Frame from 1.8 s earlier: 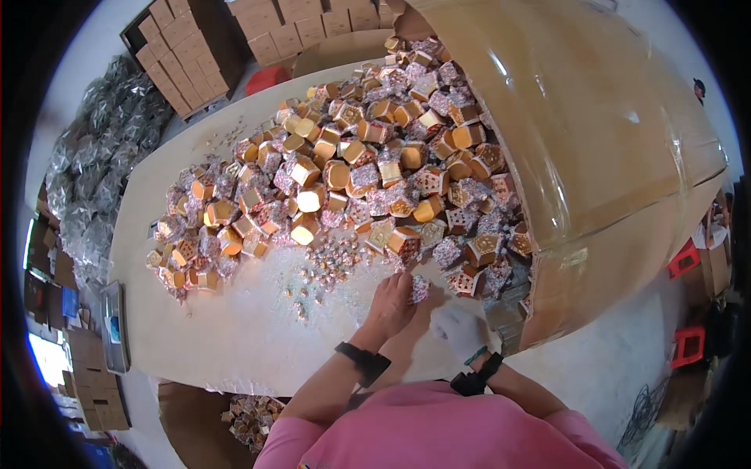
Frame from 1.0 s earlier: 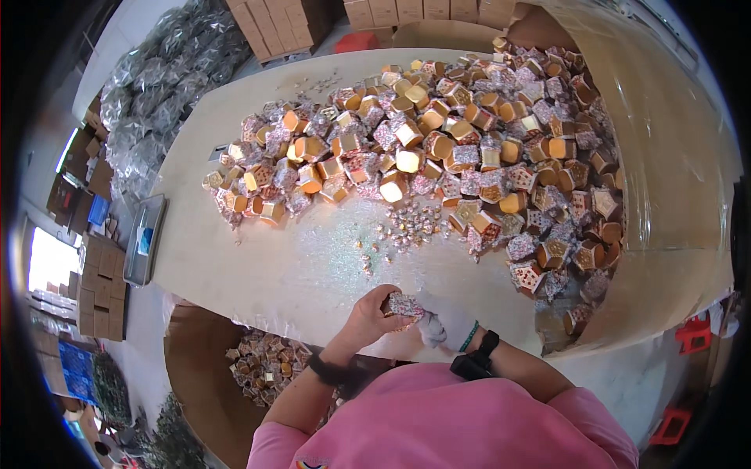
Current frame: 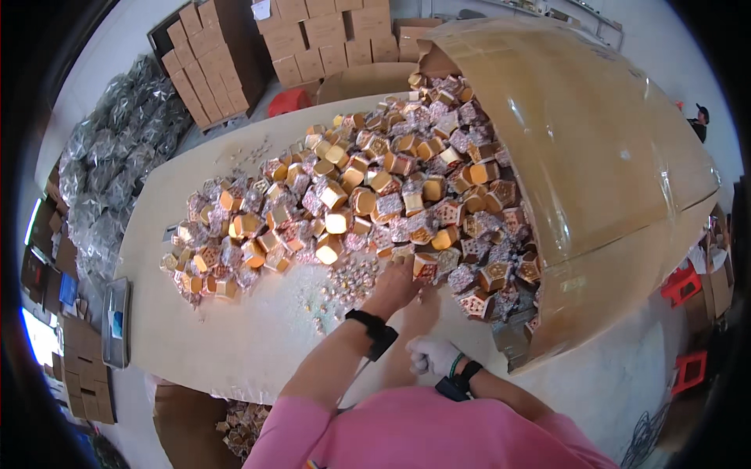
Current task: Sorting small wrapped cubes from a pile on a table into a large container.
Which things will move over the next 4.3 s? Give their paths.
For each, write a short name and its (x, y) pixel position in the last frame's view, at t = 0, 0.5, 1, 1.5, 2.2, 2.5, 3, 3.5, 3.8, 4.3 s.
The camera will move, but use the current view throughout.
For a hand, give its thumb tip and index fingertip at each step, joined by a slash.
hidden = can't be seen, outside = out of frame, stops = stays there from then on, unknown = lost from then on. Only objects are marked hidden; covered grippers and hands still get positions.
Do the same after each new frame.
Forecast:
glittery house ornament: (425, 266) (404, 287) (370, 328) (309, 349) hidden hidden hidden hidden hidden hidden
glittery house ornament: (402, 252) (402, 252) (402, 252) (402, 252) (405, 265) (407, 270) (364, 322) (352, 336) (342, 338) (203, 414)
left hand: (421, 284)/(413, 262) (398, 284)/(399, 284) (368, 314)/(366, 313) (304, 335)/(308, 339) (400, 286)/(388, 258) (397, 287)/(391, 265) (357, 345)/(354, 310) (338, 318)/(352, 326) (333, 326)/(347, 324) (216, 405)/(233, 391)
right hand: (414, 344)/(414, 349) (436, 317)/(427, 333) (374, 346)/(389, 337) (356, 352)/(360, 347) (400, 340)/(399, 342) (411, 342)/(415, 342) (393, 320)/(391, 324) (366, 337)/(372, 345) (358, 335)/(361, 345) (380, 322)/(390, 331)

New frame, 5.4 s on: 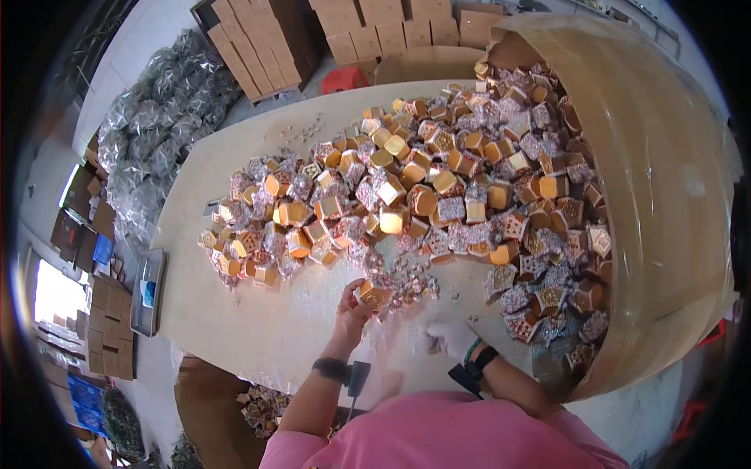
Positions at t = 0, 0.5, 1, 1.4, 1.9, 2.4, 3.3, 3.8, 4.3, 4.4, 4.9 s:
glittery house ornament: (375, 293) (388, 334) (375, 343) (303, 366) hidden hidden hidden hidden hidden hidden hidden
glittery house ornament: (365, 256) (365, 256) (365, 256) (365, 256) (365, 256) (367, 250) (374, 320) (391, 322) (322, 335) (295, 350) hidden
left hand: (373, 306)/(364, 281) (371, 318)/(378, 320) (359, 330)/(365, 329) (291, 363)/(296, 357) (312, 301)/(318, 299) (370, 258)/(369, 263) (354, 293)/(367, 303) (370, 302)/(379, 305) (298, 329)/(315, 318) (274, 347)/(288, 335) (299, 329)/(295, 322)
right hand: (427, 325)/(430, 335) (404, 327)/(406, 345) (392, 336)/(394, 351) (382, 343)/(382, 349) (410, 306)/(415, 303) (420, 303)/(425, 302) (393, 331)/(402, 326) (414, 312)/(417, 333) (418, 317)/(423, 329) (427, 317)/(430, 328) (427, 322)/(432, 332)

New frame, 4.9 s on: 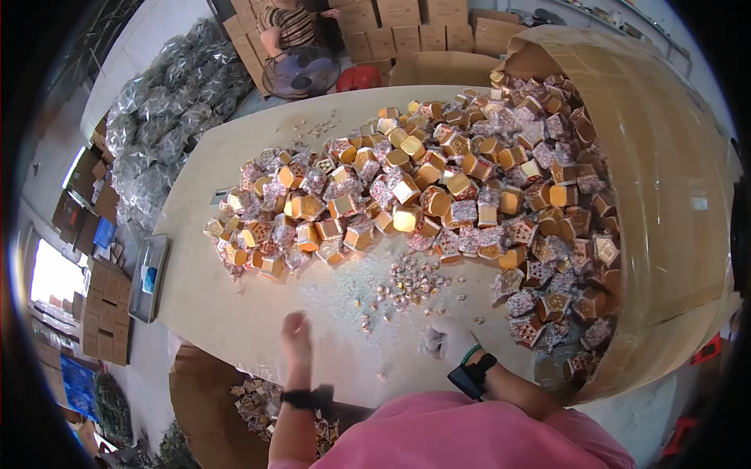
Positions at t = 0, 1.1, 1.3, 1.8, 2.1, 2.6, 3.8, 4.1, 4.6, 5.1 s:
glittery house ornament: (406, 219) (374, 306) (381, 326) (394, 337) (384, 342) hidden hidden hidden hidden hidden
glittery house ornament: (521, 304) (521, 304) (521, 304) (521, 304) hidden hidden (517, 289) (480, 290) (429, 337) (421, 346)
glittery gold house ornament: (507, 285) (507, 285) (507, 285) (507, 285) hidden hidden (506, 278) (485, 287) (444, 301) (444, 301)
left hand: (304, 323)/(300, 315) (356, 295)/(371, 290) (361, 314)/(376, 309) (371, 319)/(382, 322) (366, 316)/(378, 323) (279, 317)/(294, 312) (520, 313)/(522, 288) (481, 299)/(471, 277) (428, 331)/(422, 305) (433, 352)/(422, 322)
right hand: (434, 322)/(439, 332) (443, 333)/(441, 342) (431, 319)/(432, 335) (405, 344)/(412, 348) (391, 348)/(393, 349) (424, 322)/(426, 334) (461, 348)/(456, 358) (461, 351)/(457, 357) (463, 329)/(458, 338) (439, 328)/(430, 330)

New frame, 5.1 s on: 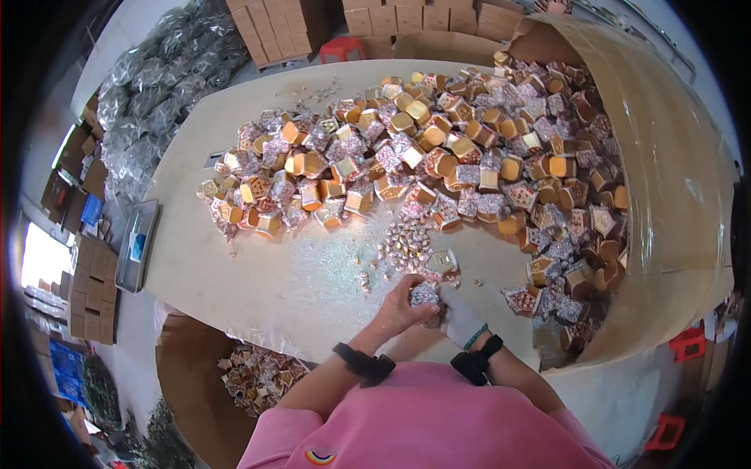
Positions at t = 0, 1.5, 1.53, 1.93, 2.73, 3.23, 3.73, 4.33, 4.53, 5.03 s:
glittery house ornament: (426, 300) (376, 317) (374, 316) (374, 303) (338, 326) hidden hidden hidden hidden hidden
left hand: (436, 310)/(424, 280) (388, 298)/(379, 294) (386, 296)/(378, 293) (398, 307)/(384, 293) (339, 303)/(348, 302) (264, 364)/(252, 361) (296, 317)/(278, 301) (291, 311)/(270, 299) (292, 313)/(271, 301) unknown
right hand: (442, 287)/(432, 289) (398, 273)/(405, 297) (397, 268)/(404, 294) (392, 285)/(400, 297) (392, 272)/(398, 289) (419, 252)/(418, 246) (525, 276)/(539, 254) (568, 298)/(590, 306) (563, 288)/(585, 301) (545, 275)/(568, 287)

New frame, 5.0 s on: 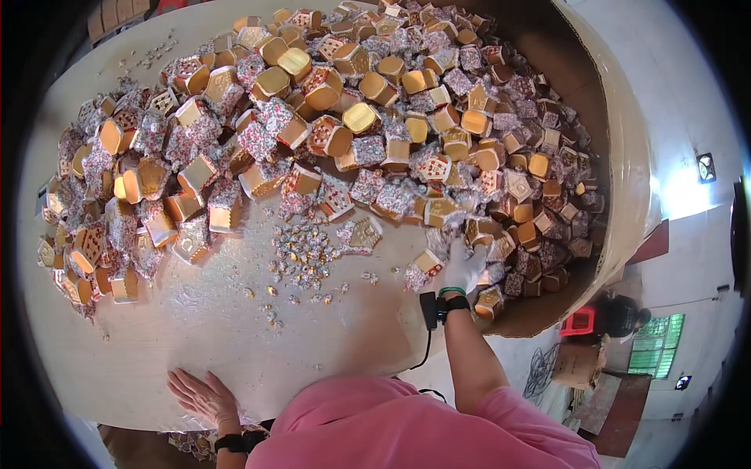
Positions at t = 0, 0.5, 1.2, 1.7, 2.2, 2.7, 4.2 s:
right hand: (458, 241)/(480, 246) (423, 231)/(430, 218) (424, 212)/(439, 201) (519, 235)/(532, 232) (485, 244)/(480, 245) (380, 198)/(385, 195) (537, 228)/(539, 232)

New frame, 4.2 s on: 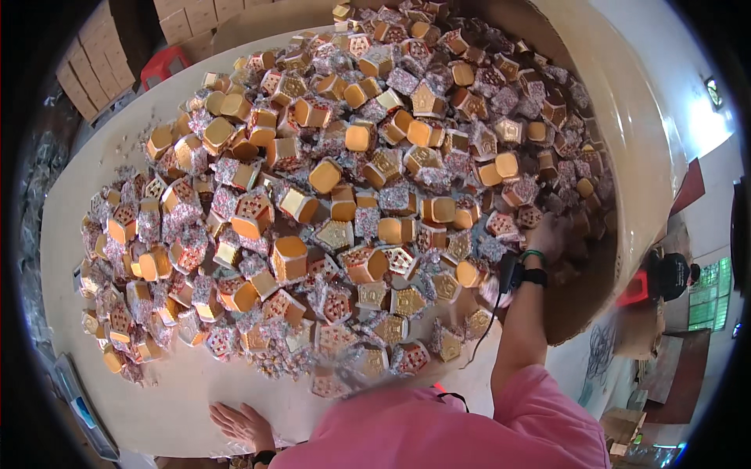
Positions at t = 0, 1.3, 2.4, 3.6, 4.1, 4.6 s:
left hand: (240, 406)/(214, 405) (238, 401)/(212, 402) (236, 397)/(211, 399) (226, 395)/(209, 388) (419, 373)/(414, 363) (444, 361)/(439, 363)
right hand: (551, 216)/(556, 217) (523, 220)/(533, 220) (464, 340)/(484, 313) (401, 352)/(413, 327) (499, 363)/(495, 356) (534, 386)/(527, 390)

